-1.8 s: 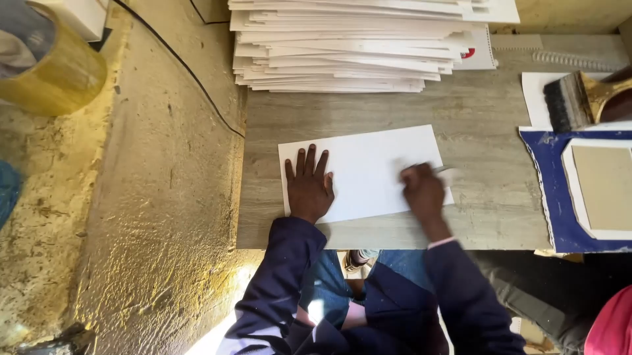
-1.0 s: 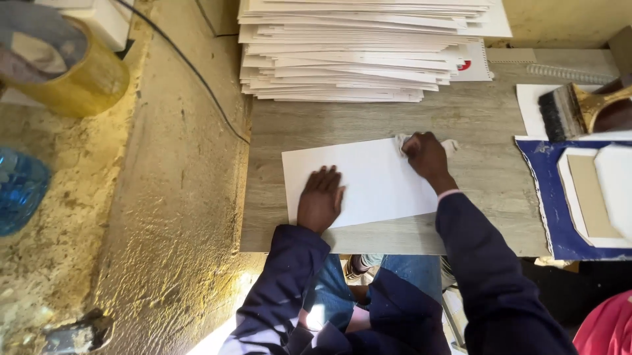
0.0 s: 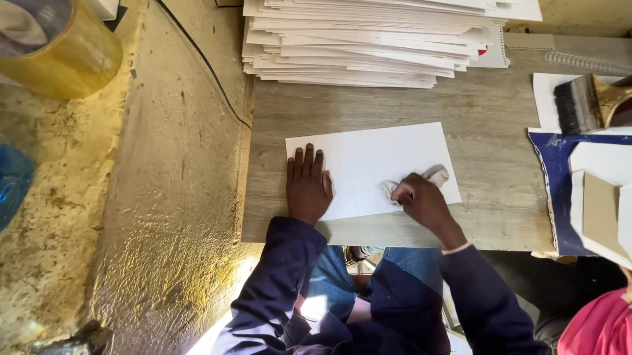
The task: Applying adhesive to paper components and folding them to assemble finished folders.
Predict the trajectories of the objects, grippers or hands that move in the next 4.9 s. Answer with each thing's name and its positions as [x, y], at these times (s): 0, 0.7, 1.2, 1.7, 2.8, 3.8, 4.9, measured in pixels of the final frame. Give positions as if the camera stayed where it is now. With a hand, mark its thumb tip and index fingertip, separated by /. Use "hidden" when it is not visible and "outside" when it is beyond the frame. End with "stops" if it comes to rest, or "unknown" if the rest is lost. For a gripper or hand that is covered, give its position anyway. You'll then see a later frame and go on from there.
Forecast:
white paper-covered folder board: [371, 172] [372, 173] [373, 172] [373, 170] [372, 176] [377, 177] [379, 222]
small white wiping cloth: [417, 182] [411, 193] [366, 181] [354, 197] [373, 181] [333, 193] [280, 145]
left hand: [327, 171]/[320, 151] [327, 171]/[321, 152] [322, 169]/[320, 151] [319, 168]/[320, 153] [321, 168]/[323, 159] [318, 219]/[316, 196] [277, 161]/[281, 147]
right hand: [399, 195]/[396, 197] [398, 217]/[398, 217] [344, 198]/[344, 201] [321, 216]/[324, 222] [344, 193]/[342, 195] [310, 221]/[299, 215] [363, 274]/[360, 259]

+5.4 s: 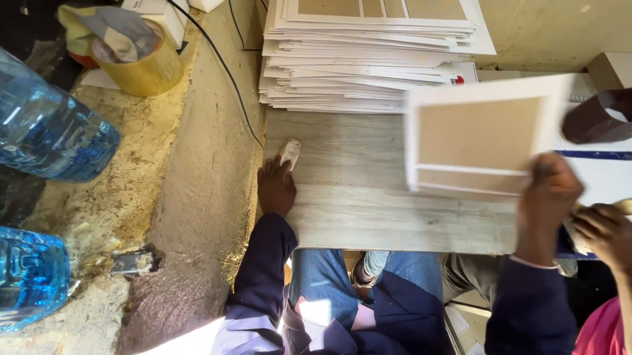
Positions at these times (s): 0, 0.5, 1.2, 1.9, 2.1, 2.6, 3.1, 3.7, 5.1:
white paper-covered folder board: [481, 138] [563, 18] [396, 9] stops
small white wiping cloth: [289, 155] [286, 149] [292, 143] [322, 151] [348, 145] [367, 125] stops
white cover with brown cardboard panels: [462, 128] [462, 128] [467, 132] [452, 161] [425, 201] [391, 244] [372, 234] [368, 239] [371, 202]
left hand: [289, 175]/[290, 162] [290, 173]/[289, 160] [292, 170]/[292, 159] [303, 168]/[309, 163] [349, 164]/[325, 143] [356, 258]/[353, 256] [331, 225]/[325, 215] [298, 203]/[288, 193] [337, 165]/[335, 159]
right hand: [546, 161]/[535, 172] outside [483, 123]/[505, 120] [484, 178]/[484, 183] [473, 210]/[467, 204] [437, 233]/[424, 222] [432, 220]/[411, 215] [469, 194]/[440, 199] [364, 180]/[373, 159]

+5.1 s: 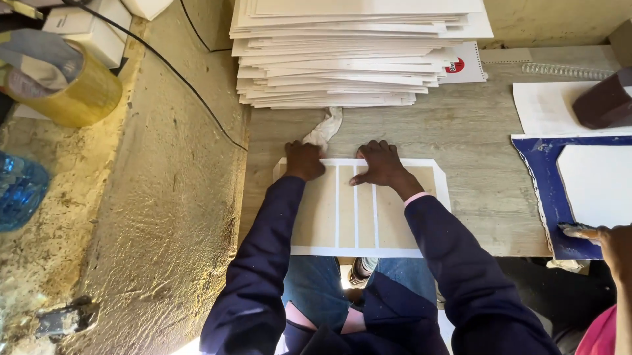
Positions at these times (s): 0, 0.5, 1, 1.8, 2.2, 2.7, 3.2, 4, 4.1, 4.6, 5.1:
small white wiping cloth: [324, 130] [324, 130] [324, 130] [324, 130] [324, 130] [367, 148] [386, 147] [319, 137] stops
white cover with brown cardboard panels: [357, 207] [357, 212] [357, 214] [352, 212] [354, 210] [354, 213] [353, 216] [351, 215] [355, 233] [365, 248] [395, 194]
left hand: [322, 168]/[321, 161] [345, 189]/[348, 174] [339, 189]/[338, 173] [322, 187]/[309, 166] [323, 183]/[311, 163] [310, 180]/[311, 168] [309, 183]/[310, 169] [333, 269]/[334, 279] [318, 266]/[314, 263] [322, 220]/[318, 214] [316, 226]/[311, 218]
right hand: [350, 184]/[359, 161] [354, 184]/[356, 175] [355, 184]/[366, 164] [375, 190]/[390, 173] [384, 185]/[404, 180] [363, 173]/[367, 170] [376, 175]/[379, 173] [322, 152]/[333, 141] [339, 173]/[346, 173] [311, 213]/[303, 203] [434, 117]/[440, 103]

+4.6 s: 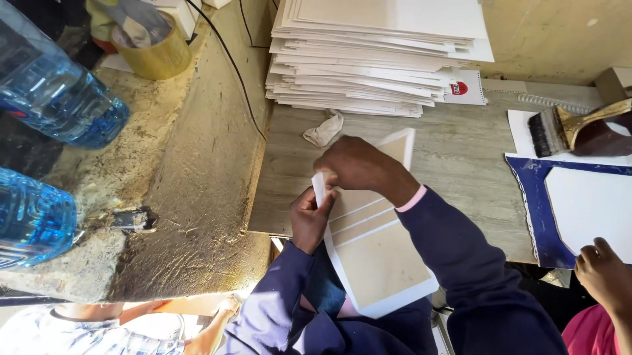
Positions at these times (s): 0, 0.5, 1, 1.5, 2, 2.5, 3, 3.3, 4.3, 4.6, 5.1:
small white wiping cloth: [325, 129] [325, 129] [325, 129] [325, 129] [325, 129] [325, 129] [325, 129] [325, 129] [425, 138] [370, 131] [318, 118]
white cover with brown cardboard panels: [370, 227] [400, 186] [358, 187] stops
left hand: [334, 196]/[331, 191] [326, 206]/[322, 200] [320, 154]/[316, 142] [355, 174]/[355, 162] [348, 170]/[351, 157] [348, 169]/[334, 149] [332, 165]/[333, 158] [331, 165]/[327, 147] [319, 159]/[316, 146] [319, 162]/[316, 155] [332, 180]/[323, 190]
right hand: [328, 185]/[321, 176] [442, 117]/[447, 106] [371, 162]/[386, 151] [359, 170]/[364, 168] [363, 171]/[380, 158] [367, 171]/[359, 159] [369, 174]/[381, 154] [376, 176]/[394, 160] [416, 166]/[417, 160] [362, 163]/[363, 159] [304, 150]/[312, 126]

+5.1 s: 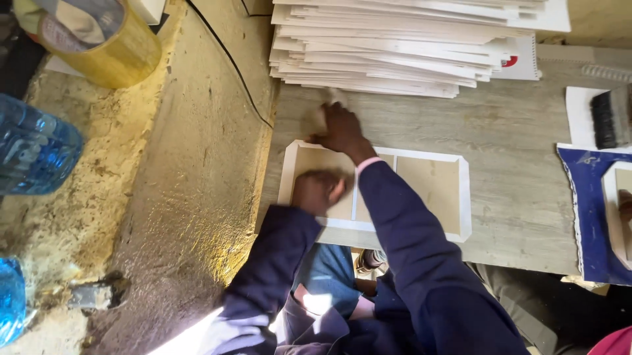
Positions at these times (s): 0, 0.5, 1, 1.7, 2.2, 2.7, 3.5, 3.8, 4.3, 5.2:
small white wiping cloth: [329, 108] [369, 116] [369, 116] [369, 116] [369, 116] [369, 116] [369, 116] [369, 116] [369, 116] [349, 121]
white cover with brown cardboard panels: [375, 191] [356, 246] [365, 238] [376, 224] [372, 232] [371, 234] [370, 230] [372, 228] [370, 231] [370, 234]
left hand: [345, 180]/[334, 189] [307, 250]/[294, 238] [300, 157]/[294, 136] [343, 130]/[347, 128] [334, 144]/[337, 140] [330, 151]/[333, 144] [330, 146]/[331, 143] [336, 153]/[338, 148] [345, 168]/[345, 150] [344, 169]/[347, 160]
right hand: [313, 140]/[322, 111] [380, 201]/[395, 206] [396, 155]/[388, 152] [438, 139]/[440, 136] [429, 146]/[425, 148] [426, 146]/[422, 154] [399, 148]/[398, 141] [348, 164]/[355, 143] [352, 167]/[352, 158] [338, 148]/[340, 143]

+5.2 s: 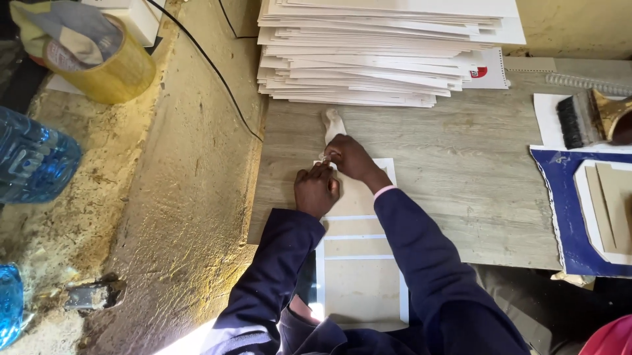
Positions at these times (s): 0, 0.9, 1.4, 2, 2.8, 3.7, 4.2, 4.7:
small white wiping cloth: [333, 131] [420, 121] stops
white cover with brown cardboard panels: [359, 239] [366, 239] [360, 249] [370, 251] [368, 257] [366, 248] stops
left hand: [330, 177]/[333, 168] [304, 174]/[309, 167] [289, 163]/[308, 150] [324, 176]/[324, 170] [321, 183]/[325, 177] [328, 168]/[331, 166] [342, 185]/[347, 174] [343, 181]/[347, 174]
right hand: [325, 157]/[327, 153] [323, 296]/[327, 293] [434, 178]/[440, 164] [417, 171]/[417, 166] [416, 175]/[412, 180] [379, 179]/[382, 168] [354, 190]/[356, 182] [362, 189]/[389, 173]

